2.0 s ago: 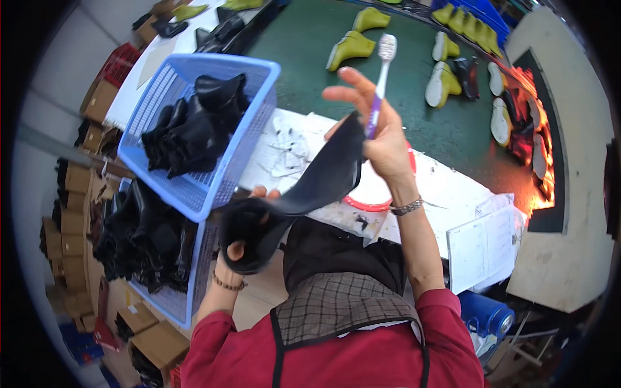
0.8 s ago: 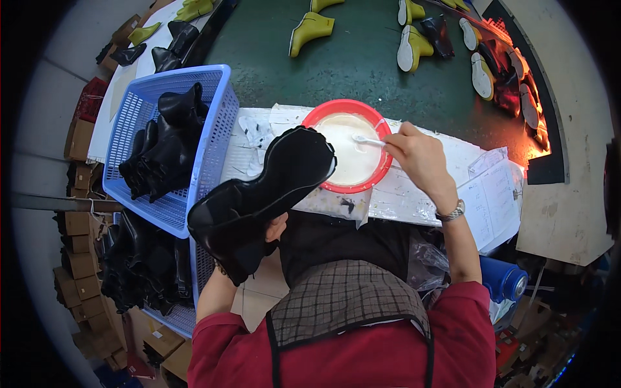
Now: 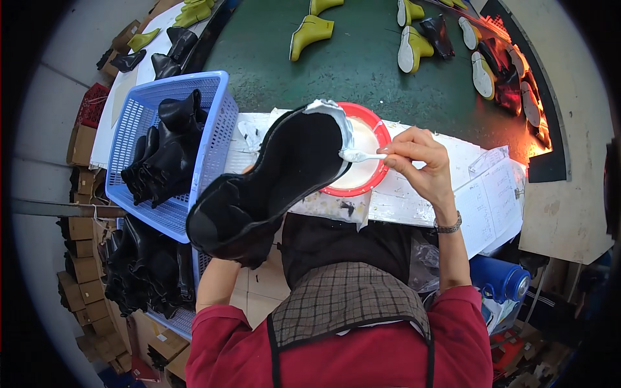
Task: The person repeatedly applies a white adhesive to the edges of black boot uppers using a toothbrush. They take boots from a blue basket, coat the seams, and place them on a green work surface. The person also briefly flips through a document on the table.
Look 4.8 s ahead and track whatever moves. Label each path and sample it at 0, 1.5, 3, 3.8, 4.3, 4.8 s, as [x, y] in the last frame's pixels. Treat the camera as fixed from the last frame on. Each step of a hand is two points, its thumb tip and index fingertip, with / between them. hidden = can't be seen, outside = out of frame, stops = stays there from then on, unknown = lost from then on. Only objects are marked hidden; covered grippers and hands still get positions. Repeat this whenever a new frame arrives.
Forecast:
white and purple toothbrush: [374, 156] [333, 184] [345, 130] [346, 128] [443, 113] [506, 114]
black leather boot upper: [267, 184] [263, 108] [271, 198] [263, 195] [390, 58] [475, 100]
left hand: [264, 165]/[291, 164] [232, 69]/[220, 47] [281, 173]/[299, 199] [291, 161]/[309, 160] [350, 35]/[334, 20] [264, 95]/[266, 81]
right hand: [384, 163]/[384, 152] [350, 188]/[349, 178] [358, 131]/[356, 126] [359, 120]/[357, 111] [398, 115]/[424, 87] [478, 106]/[486, 108]

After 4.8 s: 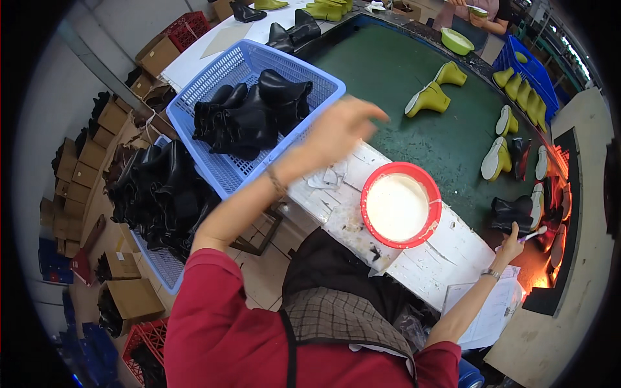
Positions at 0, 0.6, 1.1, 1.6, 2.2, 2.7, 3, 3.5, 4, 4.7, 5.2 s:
white and purple toothbrush: [531, 236] [435, 213] [415, 237] [431, 231] [425, 225] [428, 224] [443, 183] [379, 212] [426, 213] [461, 191] [415, 229]
black leather boot upper: [512, 213] [518, 231] stops
black leather boot upper: [286, 97] [263, 100] [345, 278] [339, 334] [345, 251] [358, 220] [361, 212] [395, 133] [363, 144] [401, 203] [403, 150]
left hand: [367, 126]/[375, 116] [248, 83]/[249, 72] [306, 285]/[352, 228] [292, 362]/[384, 286] [352, 230]/[366, 232] [359, 197]/[379, 193] [367, 186]/[380, 168] [376, 168]/[363, 86] [327, 179]/[338, 134] [361, 227]/[378, 186] [372, 175]/[373, 137]
right hand: [512, 219]/[517, 224] [443, 221]/[446, 214] [425, 238]/[427, 236] [436, 244]/[437, 239] [435, 228]/[439, 219] [429, 229]/[435, 219] [435, 195]/[444, 181] [373, 205]/[380, 183] [428, 220]/[436, 214] [461, 203]/[467, 195] [420, 237]/[428, 226]

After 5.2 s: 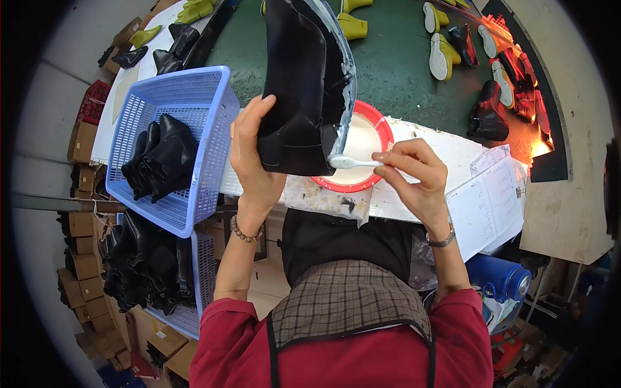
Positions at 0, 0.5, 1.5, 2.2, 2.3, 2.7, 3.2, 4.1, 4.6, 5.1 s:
white and purple toothbrush: [369, 164] [378, 139] [366, 117] [395, 147] [396, 146] [348, 127] [440, 119] [446, 124] [444, 119] [447, 116]
black leather boot upper: [303, 92] [265, 106] [300, 172] [293, 170] [297, 170] [339, 208] [324, 71] [408, 25] stops
left hand: [293, 135]/[265, 99] [239, 163]/[231, 128] [238, 211]/[248, 183] [237, 205]/[254, 172] [237, 206]/[254, 172] [272, 221]/[307, 183] [287, 129]/[320, 108] [385, 34]/[376, 25] [178, 134]/[166, 135] [148, 153]/[141, 148]
right hand: [380, 169]/[380, 154] [388, 146]/[387, 142] [378, 124]/[374, 114] [401, 148]/[401, 135] [403, 150]/[404, 138] [365, 128]/[361, 117] [438, 118]/[435, 117] [445, 128]/[439, 129] [444, 121]/[438, 123] [448, 118]/[440, 119]

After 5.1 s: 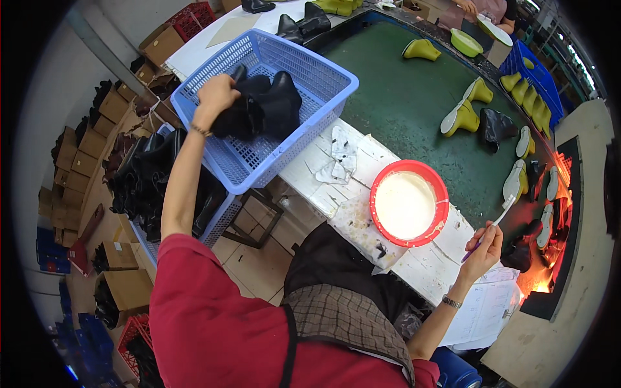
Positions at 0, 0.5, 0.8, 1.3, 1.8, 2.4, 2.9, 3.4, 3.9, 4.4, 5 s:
white and purple toothbrush: [493, 225] [465, 176] [433, 191] [433, 218] [447, 212] [434, 218] [431, 205] [423, 200] [438, 223] [455, 213] [427, 227]
black leather boot upper: [231, 105] [348, 209] [374, 250] [353, 224] [374, 214] [388, 172] [410, 136] [385, 136] [380, 148] [412, 183] [406, 139]
left hand: [237, 95]/[233, 86] [326, 190]/[341, 191] [336, 267]/[354, 251] [350, 219]/[348, 219] [377, 204]/[378, 206] [382, 162]/[376, 170] [418, 128]/[406, 95] [383, 202]/[366, 110] [348, 189]/[362, 143] [345, 223]/[394, 183] [383, 198]/[379, 137]
right hand: [493, 227]/[486, 224] [422, 188]/[450, 153] [399, 221]/[416, 195] [436, 222]/[440, 219] [452, 219]/[456, 212] [439, 224]/[443, 216] [398, 211]/[417, 184] [405, 199]/[411, 185] [436, 222]/[442, 219] [458, 221]/[461, 216] [427, 236]/[437, 224]

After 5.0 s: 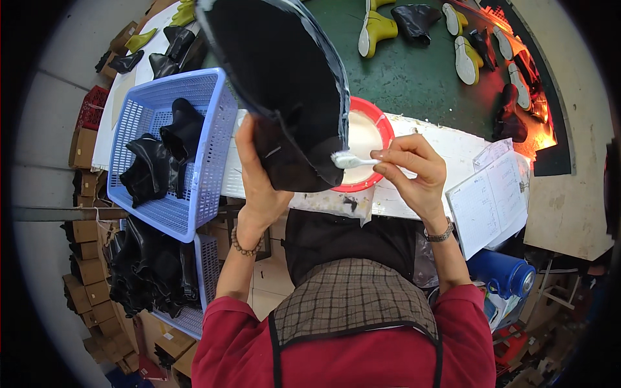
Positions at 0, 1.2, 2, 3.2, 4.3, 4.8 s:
white and purple toothbrush: [369, 162] [375, 130] [368, 132] [465, 129] [454, 108] [487, 109]
black leather boot upper: [286, 92] [281, 182] [325, 196] [443, 74] stops
black leather boot upper: [182, 128] [182, 128] [182, 128] [182, 128] [166, 135] [139, 171]
left hand: [306, 161]/[246, 117] [239, 216]/[248, 193] [273, 229]/[291, 199] [424, 90]/[432, 68] [167, 128]/[139, 110] [138, 175]/[135, 150]
right hand: [376, 170]/[377, 153] [387, 136]/[384, 123] [381, 134]/[377, 123] [461, 133]/[454, 134] [445, 119]/[453, 124] [465, 119]/[485, 121]

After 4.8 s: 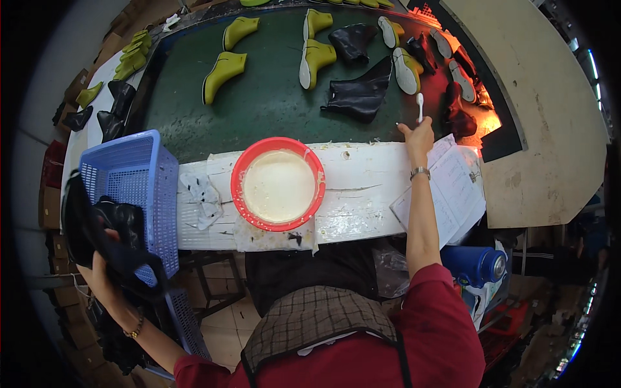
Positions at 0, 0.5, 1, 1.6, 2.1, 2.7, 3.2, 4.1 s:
white and purple toothbrush: [420, 112] [349, 148] [295, 174] [288, 188] [316, 174] [319, 173] [300, 164] [284, 183]
black leather boot upper: [102, 238] [215, 244] [243, 243] [211, 218] [208, 196] [216, 197] [233, 198] [209, 165]
left hand: [102, 243]/[95, 219] [213, 244]/[203, 224] [236, 235]/[232, 218] [198, 212]/[193, 199] [223, 239]/[183, 198] [203, 251]/[182, 210] [216, 251]/[175, 225] [194, 208]/[147, 198]
right hand: [400, 126]/[421, 123] [353, 155]/[357, 148] [306, 178]/[301, 167] [298, 192]/[293, 182] [324, 174]/[324, 170] [327, 179]/[327, 171] [307, 169]/[305, 160] [294, 189]/[292, 174]

